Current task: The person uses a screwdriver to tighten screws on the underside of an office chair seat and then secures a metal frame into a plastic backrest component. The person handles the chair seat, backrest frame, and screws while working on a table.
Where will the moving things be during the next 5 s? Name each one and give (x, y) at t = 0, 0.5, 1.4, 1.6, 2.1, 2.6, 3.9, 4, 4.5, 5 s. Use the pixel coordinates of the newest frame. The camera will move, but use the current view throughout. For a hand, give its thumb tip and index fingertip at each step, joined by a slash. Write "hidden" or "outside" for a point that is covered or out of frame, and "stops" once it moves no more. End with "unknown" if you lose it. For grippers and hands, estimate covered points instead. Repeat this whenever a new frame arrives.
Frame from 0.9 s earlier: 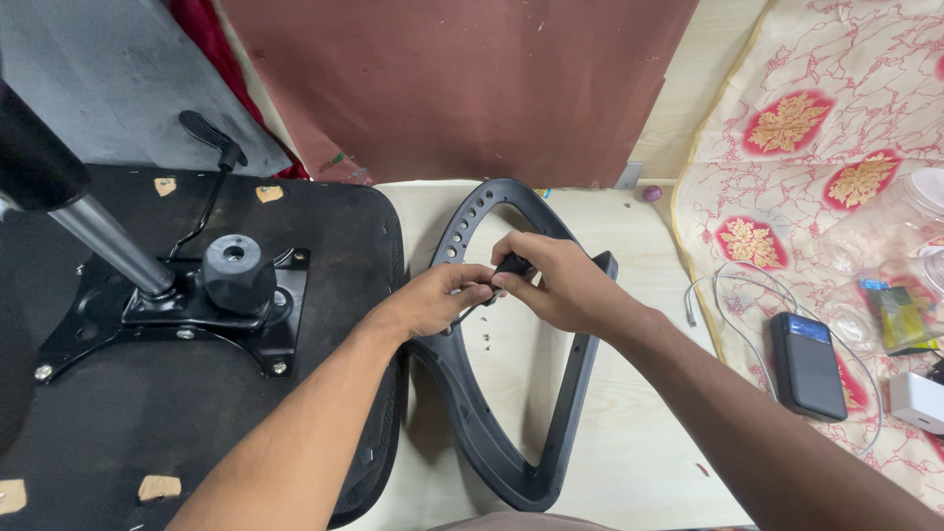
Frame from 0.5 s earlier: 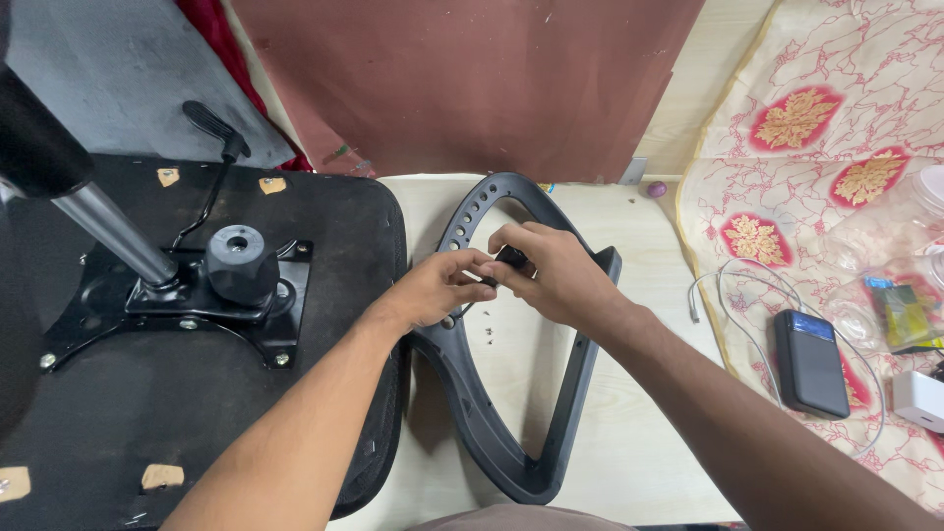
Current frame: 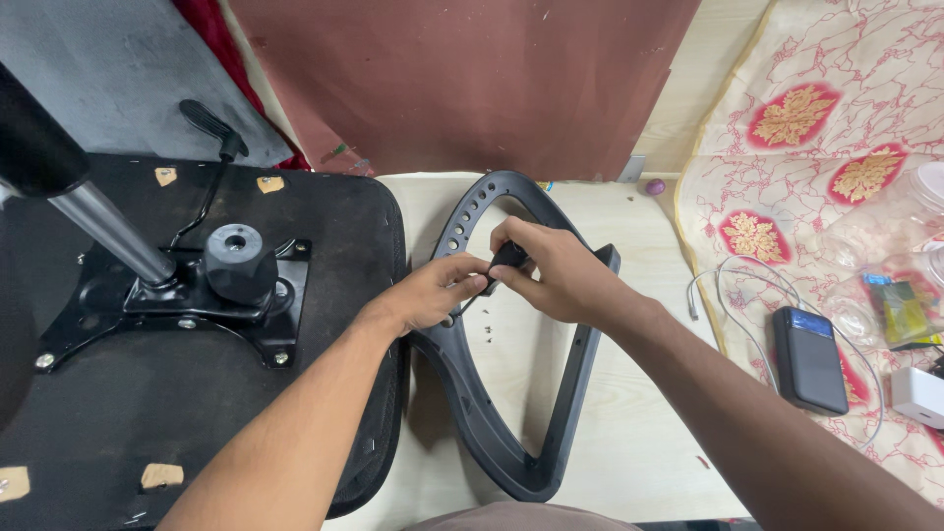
black-handled screwdriver: (496, 273) (493, 271) (495, 269) (497, 268) (497, 262) (502, 263) (501, 261) (491, 257) (427, 221) (399, 224)
small metal screw: (485, 310) (485, 310) (485, 310) (485, 310) (485, 310) (485, 310) (485, 310) (485, 310) (494, 311) (486, 286)
left hand: (488, 283)/(496, 276) (492, 289)/(494, 279) (484, 287)/(494, 269) (481, 285)/(491, 272) (495, 286)/(497, 272) (496, 290)/(499, 262) (493, 285)/(500, 278) (486, 277)/(498, 273) (436, 241)/(445, 230) (417, 237)/(420, 221)
right hand: (494, 275)/(500, 251) (486, 274)/(491, 236) (499, 276)/(500, 248) (492, 270)/(503, 244) (482, 270)/(501, 238) (488, 267)/(518, 243) (501, 261)/(519, 239) (524, 237)/(516, 235) (493, 307)/(498, 300) (490, 283)/(495, 281)

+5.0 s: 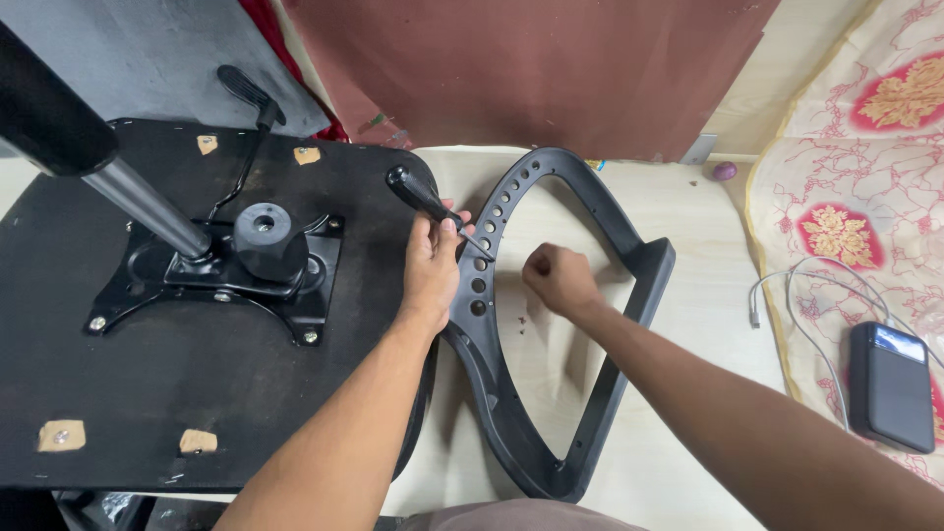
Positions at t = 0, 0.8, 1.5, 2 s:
black-handled screwdriver: (432, 207) (453, 207) (440, 201) (442, 200)
small metal screw: (520, 275) (509, 234) stops
right hand: (526, 271)/(532, 268) (508, 235)/(514, 234) (511, 228)/(511, 235) (509, 235)/(512, 239)

